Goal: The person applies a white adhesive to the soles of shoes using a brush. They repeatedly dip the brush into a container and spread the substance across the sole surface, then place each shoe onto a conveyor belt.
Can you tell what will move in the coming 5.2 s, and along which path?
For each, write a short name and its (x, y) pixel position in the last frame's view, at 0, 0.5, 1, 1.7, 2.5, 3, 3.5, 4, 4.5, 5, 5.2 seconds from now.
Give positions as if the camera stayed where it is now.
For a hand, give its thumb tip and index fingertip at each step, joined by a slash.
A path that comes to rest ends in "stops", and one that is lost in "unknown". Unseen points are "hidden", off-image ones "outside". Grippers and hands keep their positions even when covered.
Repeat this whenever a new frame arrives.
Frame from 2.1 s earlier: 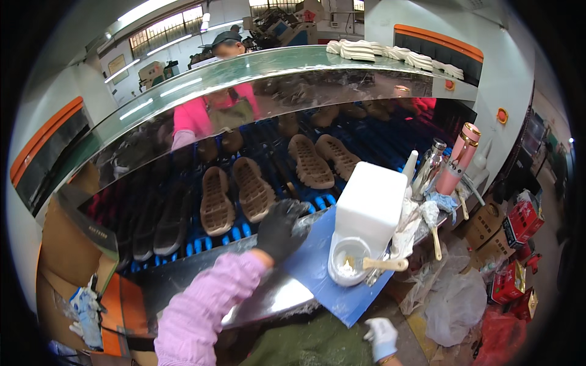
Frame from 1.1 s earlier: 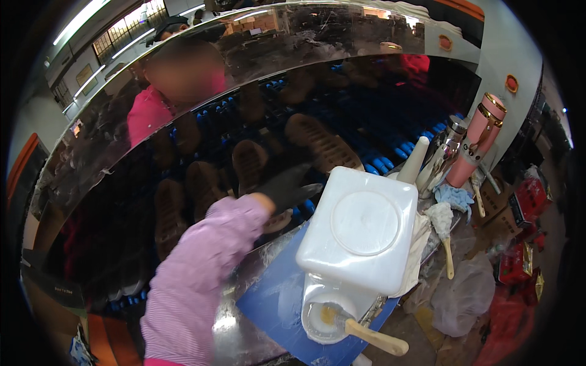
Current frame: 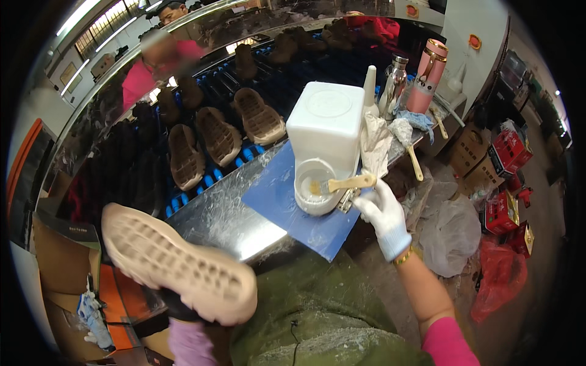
wooden-handled glue brush: (346, 183) (338, 167) (354, 195) (360, 215) (255, 315) (234, 274) (249, 299) (283, 208) (336, 214) (268, 280) (249, 220)
beige shoe sole: (179, 265) (253, 295) (251, 273) (250, 276) (245, 274) (254, 270) (254, 260) (248, 257) (252, 255) (260, 260) (261, 261)
left hand: (152, 259)/(142, 235) (240, 305)/(260, 292) (231, 287)/(253, 272) (231, 294)/(256, 281) (239, 299)/(258, 282) (234, 291)/(259, 279) (232, 283)/(260, 270) (221, 291)/(241, 276) (247, 296)/(265, 272) (269, 303)/(281, 283) (268, 307)/(278, 290)
right hand: (357, 197)/(362, 179) (337, 159)/(334, 155) (382, 184)/(371, 182) (388, 201)/(380, 199) (246, 322)/(253, 318) (233, 274)/(237, 268) (249, 299)/(249, 300) (283, 201)/(287, 194) (356, 189)/(348, 194) (280, 285)/(284, 275) (253, 217)/(261, 213)

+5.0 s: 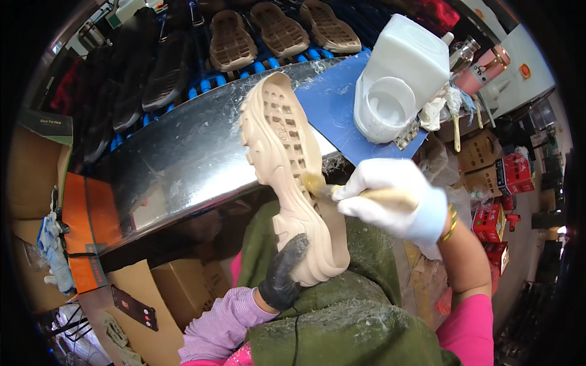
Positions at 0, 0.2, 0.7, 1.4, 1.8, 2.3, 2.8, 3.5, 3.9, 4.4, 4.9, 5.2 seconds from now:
wooden-handled glue brush: (357, 193) (339, 105) (428, 121) (283, 145) (300, 110) (367, 93) (375, 188) (230, 197) (402, 75) (374, 48) (434, 24) (439, 21)
beige shoe sole: (293, 178) (295, 179) (287, 175) (275, 203) (274, 184) (267, 159) (229, 124) (265, 101) (261, 173) (228, 194) hidden hidden
left hand: (299, 238)/(310, 215) (295, 243)/(305, 222) (278, 229)/(294, 207) (237, 222)/(281, 207) (238, 224)/(277, 208) (241, 223)/(262, 197) (225, 216)/(228, 180) (262, 222)/(283, 189) (222, 233)/(264, 209) (201, 228)/(232, 208) unknown
right hand: (344, 210)/(352, 196) (326, 111)/(331, 110) (425, 108)/(420, 111) (275, 154)/(274, 147) (288, 113)/(290, 108) (349, 86)/(349, 87) (367, 174)/(366, 175) (239, 279)/(226, 258) (357, 110)/(350, 94) (379, 35)/(350, 31) (432, 7)/(414, 7) (456, 24)/(439, 15)

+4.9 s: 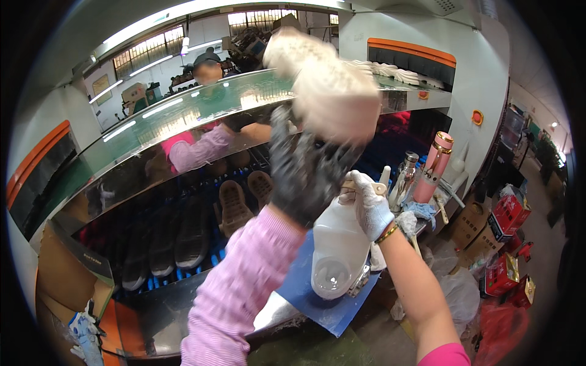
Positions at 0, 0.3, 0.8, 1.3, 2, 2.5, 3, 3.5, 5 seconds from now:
wooden-handled glue brush: (362, 186) (374, 167) (406, 169) (364, 192) (351, 188) (352, 191) (349, 192) (362, 184) (362, 185)
beige shoe sole: (322, 84) (345, 73) (345, 73) (345, 73) (354, 78) (342, 71) (301, 69) stops
beige shoe sole: (234, 207) (234, 207) (234, 207) (234, 207) (234, 207) (234, 207) (234, 207) (246, 201) (228, 217)
left hand: (299, 128)/(317, 113) (295, 158)/(332, 147) (307, 180)/(316, 166) (419, 151)/(430, 128) (356, 89)/(351, 69) (353, 82)/(359, 79) (324, 27)/(323, 28) (282, 220)/(272, 213) (322, 202)/(316, 202)
right hand: (356, 172)/(345, 175) (389, 160)/(374, 159) (425, 164)/(409, 161) (359, 184)/(353, 175) (349, 188)/(341, 180) (350, 192)/(341, 184) (352, 191)/(339, 184) (379, 179)/(362, 174) (375, 183)/(363, 177)

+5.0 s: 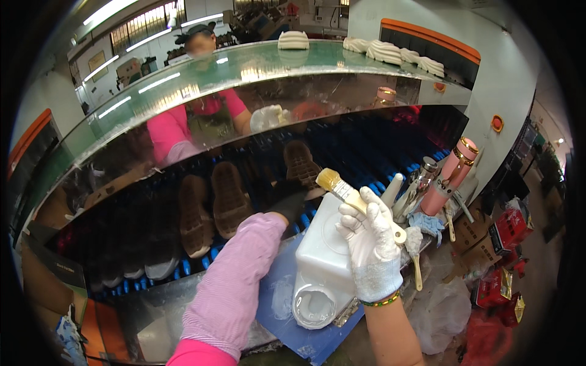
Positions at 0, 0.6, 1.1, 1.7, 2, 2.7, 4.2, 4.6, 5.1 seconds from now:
wooden-handled glue brush: (361, 204) (360, 201) (343, 315) (331, 322) (233, 311) (239, 355) (304, 356) outside (358, 320)
beige shoe sole: (302, 168) (159, 311) outside (234, 350) (232, 355) (233, 357) (244, 340) (244, 340) (245, 348)
left hand: (309, 202)/(304, 199) (105, 277)/(83, 266) outside (221, 358)/(246, 353) (213, 364)/(243, 360) (214, 364)/(245, 361) (224, 349)/(253, 344) (218, 354)/(241, 348) (228, 365)/(253, 353)
right hand: (379, 205)/(363, 191) (365, 193)/(359, 185) (332, 307)/(330, 304) (348, 311)/(335, 311) (222, 308)/(226, 311) (225, 350)/(229, 351) (306, 349)/(299, 349) outside (347, 316)/(346, 314)

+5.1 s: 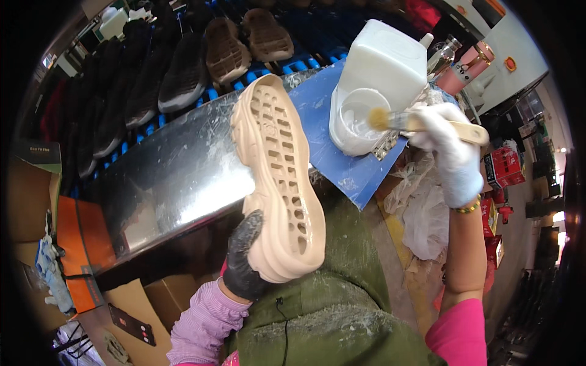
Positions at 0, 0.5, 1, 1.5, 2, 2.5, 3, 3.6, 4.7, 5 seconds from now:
wooden-handled glue brush: (426, 125) (336, 177) (297, 136) (279, 97) (317, 194) (330, 198) (339, 187) (251, 11) (392, 20) (398, 20)
beige shoe sole: (277, 179) (289, 201) (270, 215) (256, 216) (262, 162) (219, 140) (222, 131) (261, 199) outside outside
beige shoe sole: (267, 36) (267, 36) (267, 36) (267, 36) (267, 36) (267, 36) (267, 36) (267, 36) (267, 36) (288, 30)
left hand: (250, 217)/(281, 198) (284, 257)/(302, 242) (243, 235)/(282, 226) (227, 239)/(262, 227) (231, 220)/(260, 201) (217, 220)/(232, 190) (221, 227)/(227, 194) (231, 243)/(276, 231) (450, 19)/(442, 3) (301, 54)/(297, 36)
right hand: (417, 115)/(409, 121) (319, 172)/(326, 175) (281, 137)/(286, 135) (268, 111)/(265, 107) (305, 205)/(309, 207) (325, 194)/(326, 197) (333, 180)/(326, 173) (239, 56)/(230, 35) (410, 23)/(388, 11) (413, 17)/(391, 12)

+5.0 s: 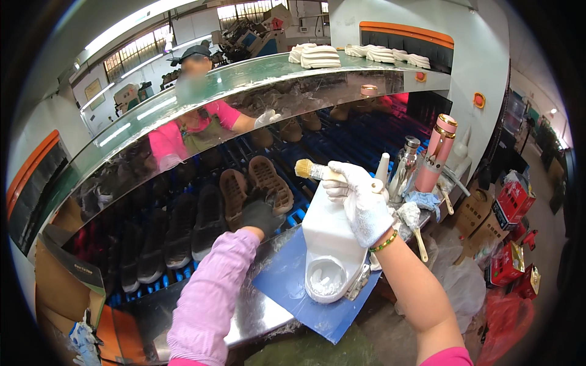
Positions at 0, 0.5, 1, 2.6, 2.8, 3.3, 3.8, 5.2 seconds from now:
wooden-handled glue brush: (337, 177) (334, 177) (328, 225) (372, 276) (296, 296) (262, 316) (267, 332) (291, 363)
beige shoe sole: (270, 185) (226, 182) (273, 353) (259, 331) (267, 333) (263, 342) (263, 332) (270, 318)
left hand: (282, 212)/(277, 194) (209, 195)/(210, 187) (202, 311)/(215, 299) (232, 351)/(256, 341) (235, 353)/(261, 345) (232, 365)/(262, 356) (234, 354)/(259, 348) (243, 345)/(264, 335)
right hand: (348, 168)/(332, 168) (345, 166)/(332, 167) (320, 218)/(319, 213) (363, 269)/(357, 268) (295, 285)/(289, 286) (250, 322)/(253, 323) (252, 338)/(255, 340) (290, 364)/(291, 363)

